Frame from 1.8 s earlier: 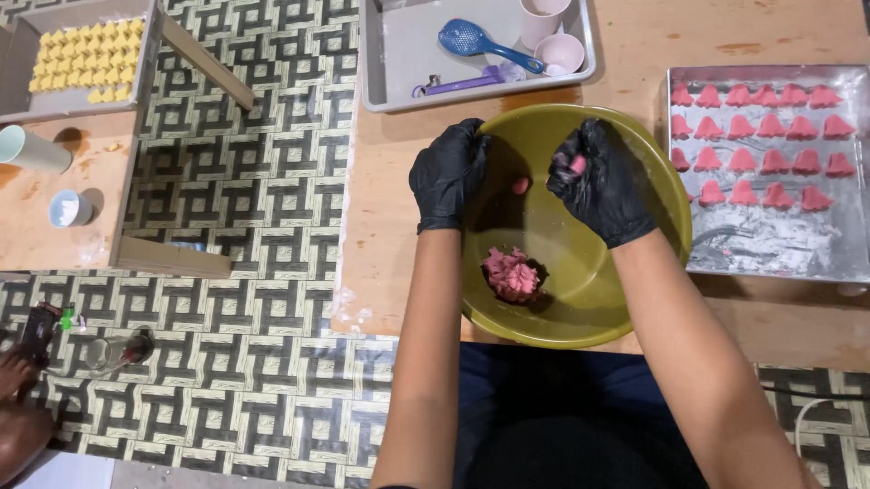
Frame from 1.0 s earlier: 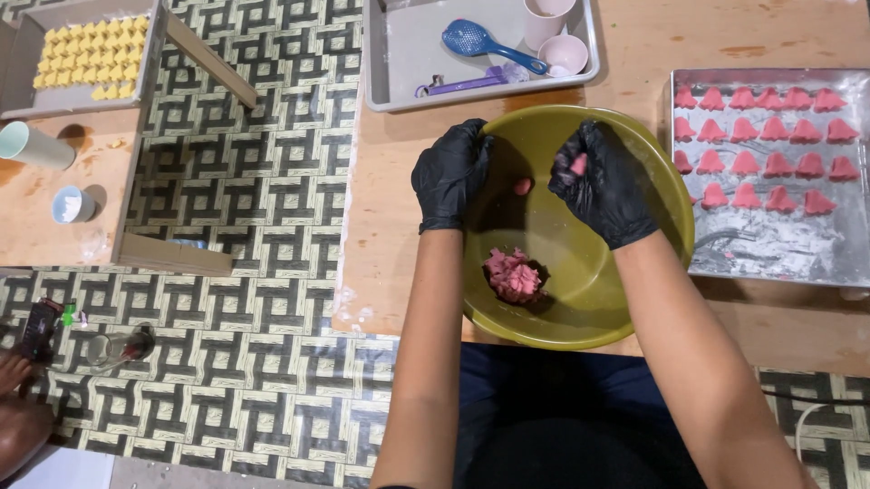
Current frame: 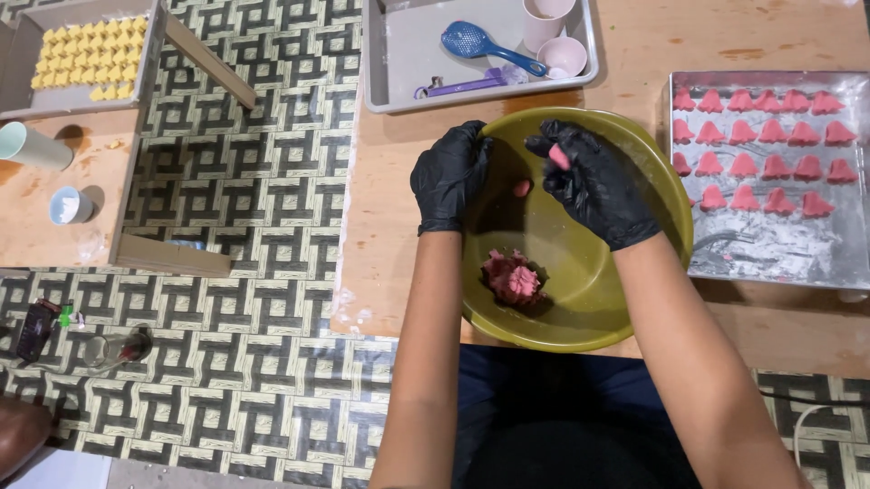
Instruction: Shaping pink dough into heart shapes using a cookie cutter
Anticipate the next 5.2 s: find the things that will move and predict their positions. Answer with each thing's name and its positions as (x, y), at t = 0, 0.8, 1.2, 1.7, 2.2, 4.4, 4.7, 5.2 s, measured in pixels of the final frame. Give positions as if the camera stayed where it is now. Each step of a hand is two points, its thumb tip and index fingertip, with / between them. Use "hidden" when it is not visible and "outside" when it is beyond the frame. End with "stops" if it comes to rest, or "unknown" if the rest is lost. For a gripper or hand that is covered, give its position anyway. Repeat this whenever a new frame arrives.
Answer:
pink dough piece: (559, 156) (574, 138) (579, 142) (587, 148) (558, 148) hidden (536, 189) (566, 135)
right hand: (568, 135)/(553, 131) (580, 125)/(566, 120) (607, 112)/(600, 155) (568, 168)/(562, 126) (545, 174)/(542, 137) (587, 121)/(583, 169) (540, 183)/(532, 175) (570, 130)/(563, 126)

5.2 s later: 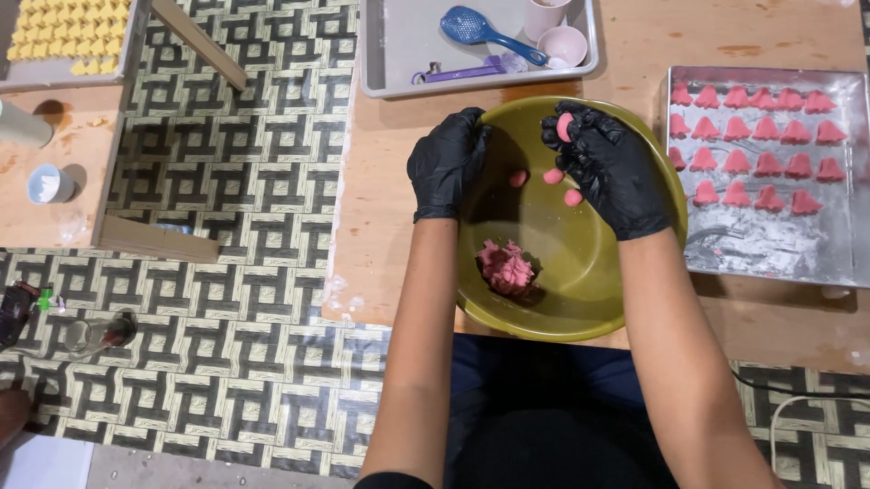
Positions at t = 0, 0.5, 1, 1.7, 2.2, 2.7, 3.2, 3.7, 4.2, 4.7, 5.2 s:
pink dough piece: (564, 128) (566, 126) (568, 133) (563, 133) (567, 123) (569, 120) (565, 120) (573, 122) (570, 126) (575, 129) (587, 116)
right hand: (569, 122)/(561, 118) (567, 120)/(558, 117) (568, 123)/(563, 128) (565, 127)/(557, 129) (564, 123)/(559, 122) (564, 123)/(561, 118) (567, 122)/(564, 120) (580, 113)/(571, 111) (577, 112)/(569, 116) (577, 113)/(574, 118) (576, 112)/(582, 107)

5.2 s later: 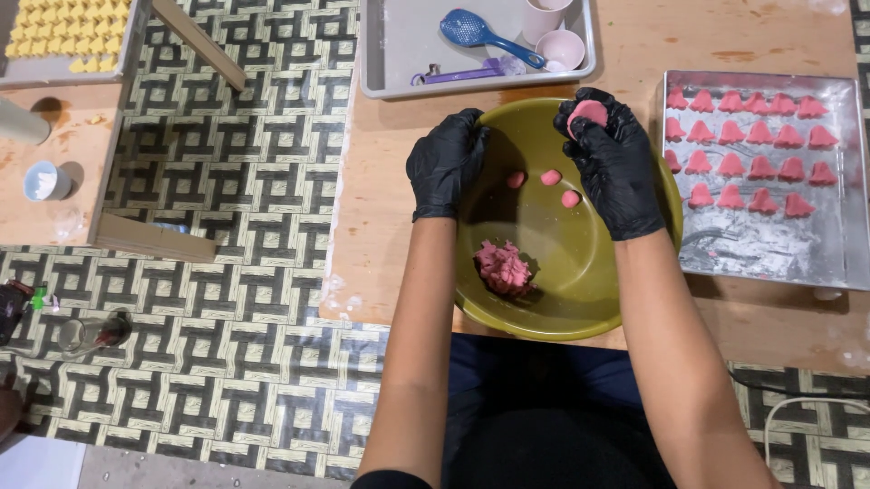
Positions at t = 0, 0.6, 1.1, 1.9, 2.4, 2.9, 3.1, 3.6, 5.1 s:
pink dough piece: (587, 117) (589, 109) (594, 116) (629, 110) (619, 180) (616, 186) (614, 188) (616, 177) (592, 180)
metal cookie cutter: hidden hidden hidden hidden hidden hidden hidden (383, 202) (589, 180)
left hand: (483, 132)/(478, 117) (482, 134)/(474, 115) (483, 133)/(479, 116) (388, 154)/(385, 132) (446, 264)/(422, 230) (435, 251)/(429, 234) (431, 269)/(431, 230) (393, 212)/(379, 189) (595, 196)/(591, 158)
right hand: (577, 113)/(582, 108) (585, 125)/(586, 90) (582, 111)/(585, 97) (647, 117)/(637, 90) (629, 186)/(625, 158) (630, 187)/(621, 163) (629, 183)/(623, 163) (628, 179)/(618, 157) (587, 204)/(590, 164)

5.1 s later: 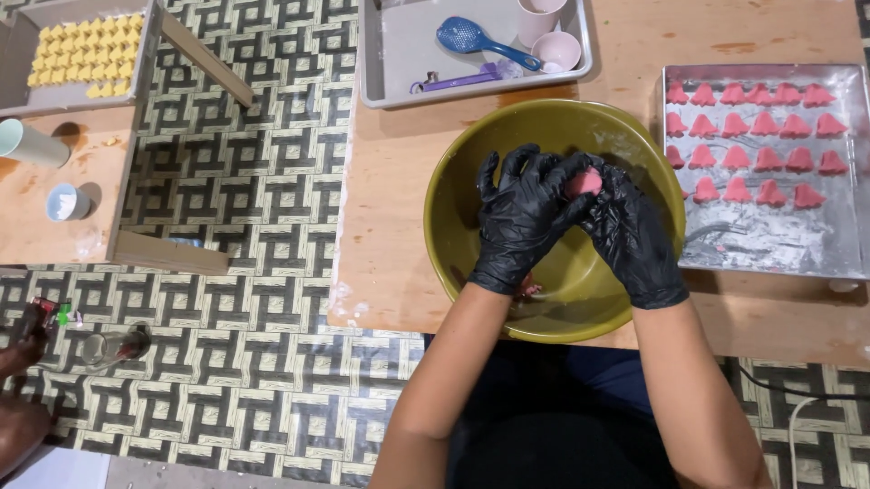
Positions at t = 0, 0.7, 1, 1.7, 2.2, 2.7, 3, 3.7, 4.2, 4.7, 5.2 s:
pink dough piece: (585, 181) (586, 180) (586, 179) (586, 176) (589, 183) (592, 190) (597, 191) (589, 186) (586, 184) (584, 178) (558, 156)
metal cookie cutter: (582, 181) (585, 181) (586, 180) (586, 177) (587, 183) (592, 191) (597, 192) (590, 187) (587, 185) (586, 178) (560, 156)
left hand: (589, 196)/(583, 159) (583, 197)/(581, 159) (585, 194)/(580, 161) (587, 192)/(578, 161) (589, 197)/(582, 164) (586, 207)/(587, 167) (587, 209)/(594, 167) (586, 202)/(582, 165) (586, 203)/(576, 164) (585, 196)/(573, 158) (569, 176)/(541, 138)
right hand: (581, 205)/(582, 164) (612, 182)/(594, 161) (638, 168)/(596, 156) (650, 171)/(595, 156) (628, 176)/(595, 161) (613, 182)/(607, 167) (619, 179)/(608, 170) (593, 200)/(593, 165) (594, 187)/(590, 159) (594, 187)/(588, 159) (539, 266)/(531, 265)

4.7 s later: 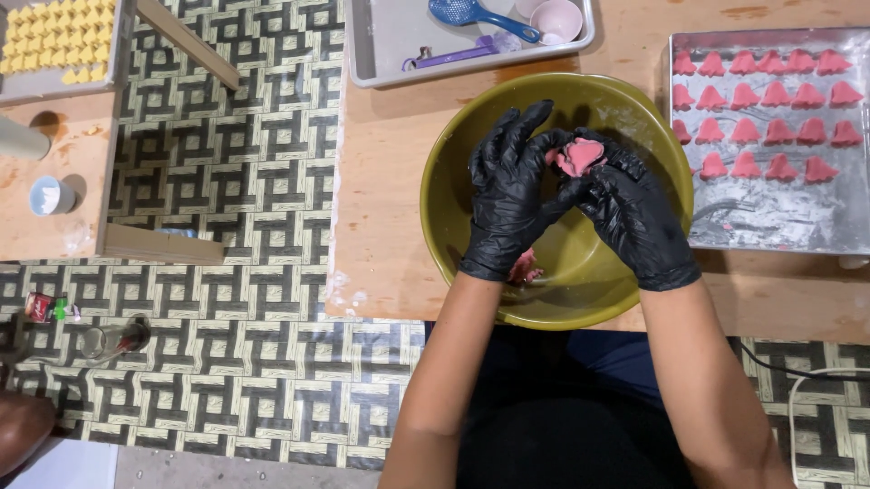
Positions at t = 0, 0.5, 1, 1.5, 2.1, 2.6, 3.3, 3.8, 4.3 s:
pink dough piece: (580, 156) (553, 134) (561, 139) (589, 161) (595, 160) (591, 160) (596, 163) (542, 128) (546, 130)
metal cookie cutter: (583, 156) (554, 134) (562, 139) (591, 161) (594, 162) (590, 160) (595, 163) (542, 129) (546, 130)
left hand: (582, 175)/(569, 135) (564, 155)/(534, 115) (575, 160)/(543, 113) (592, 181)/(576, 136) (591, 183)/(579, 139) (590, 183)/(572, 135) (593, 184)/(578, 140) (559, 152)/(520, 109) (562, 154)/(528, 116)
right hand: (591, 165)/(584, 136) (536, 249)/(528, 249) (529, 246)/(529, 211) (601, 153)/(577, 151) (602, 156)/(591, 146) (584, 186)/(576, 156) (609, 154)/(601, 138) (530, 232)/(523, 207) (566, 181)/(574, 169)

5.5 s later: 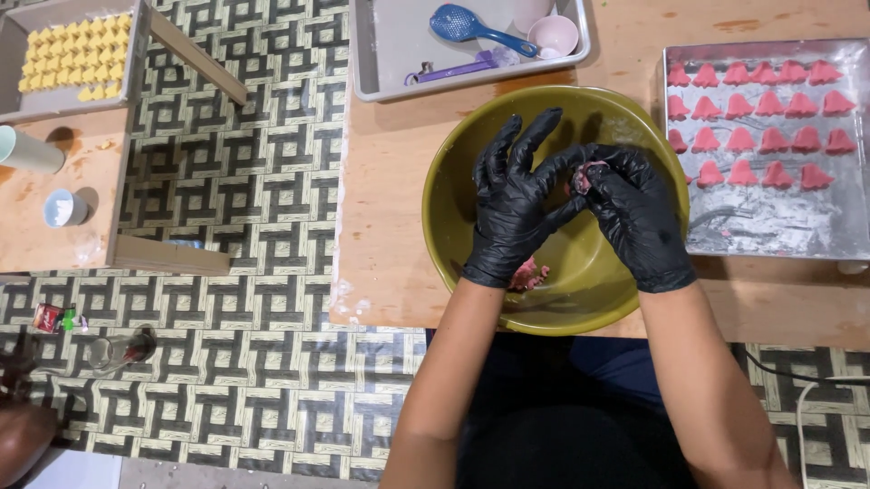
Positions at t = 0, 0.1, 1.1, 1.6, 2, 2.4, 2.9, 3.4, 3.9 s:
pink dough piece: (583, 178) (582, 179) (584, 180) (586, 175) (586, 172) (582, 183) (588, 174) (577, 164) (562, 171)
metal cookie cutter: (589, 177) (588, 177) (590, 178) (588, 177) (586, 174) (586, 182) (593, 176) (483, 126) (485, 126)
left hand: (587, 192)/(583, 150) (583, 192)/(581, 150) (586, 189)/(586, 147) (582, 189)/(587, 151) (579, 195)/(583, 147) (582, 199)/(588, 154) (585, 192)/(585, 147) (505, 135)/(466, 113) (503, 138)/(471, 114)
right hand: (597, 170)/(599, 155) (598, 170)/(597, 156) (598, 169)/(597, 159) (593, 174)/(592, 159) (599, 178)/(589, 157) (594, 180)/(583, 159) (638, 152)/(594, 149) (596, 170)/(589, 148) (565, 176)/(572, 152)

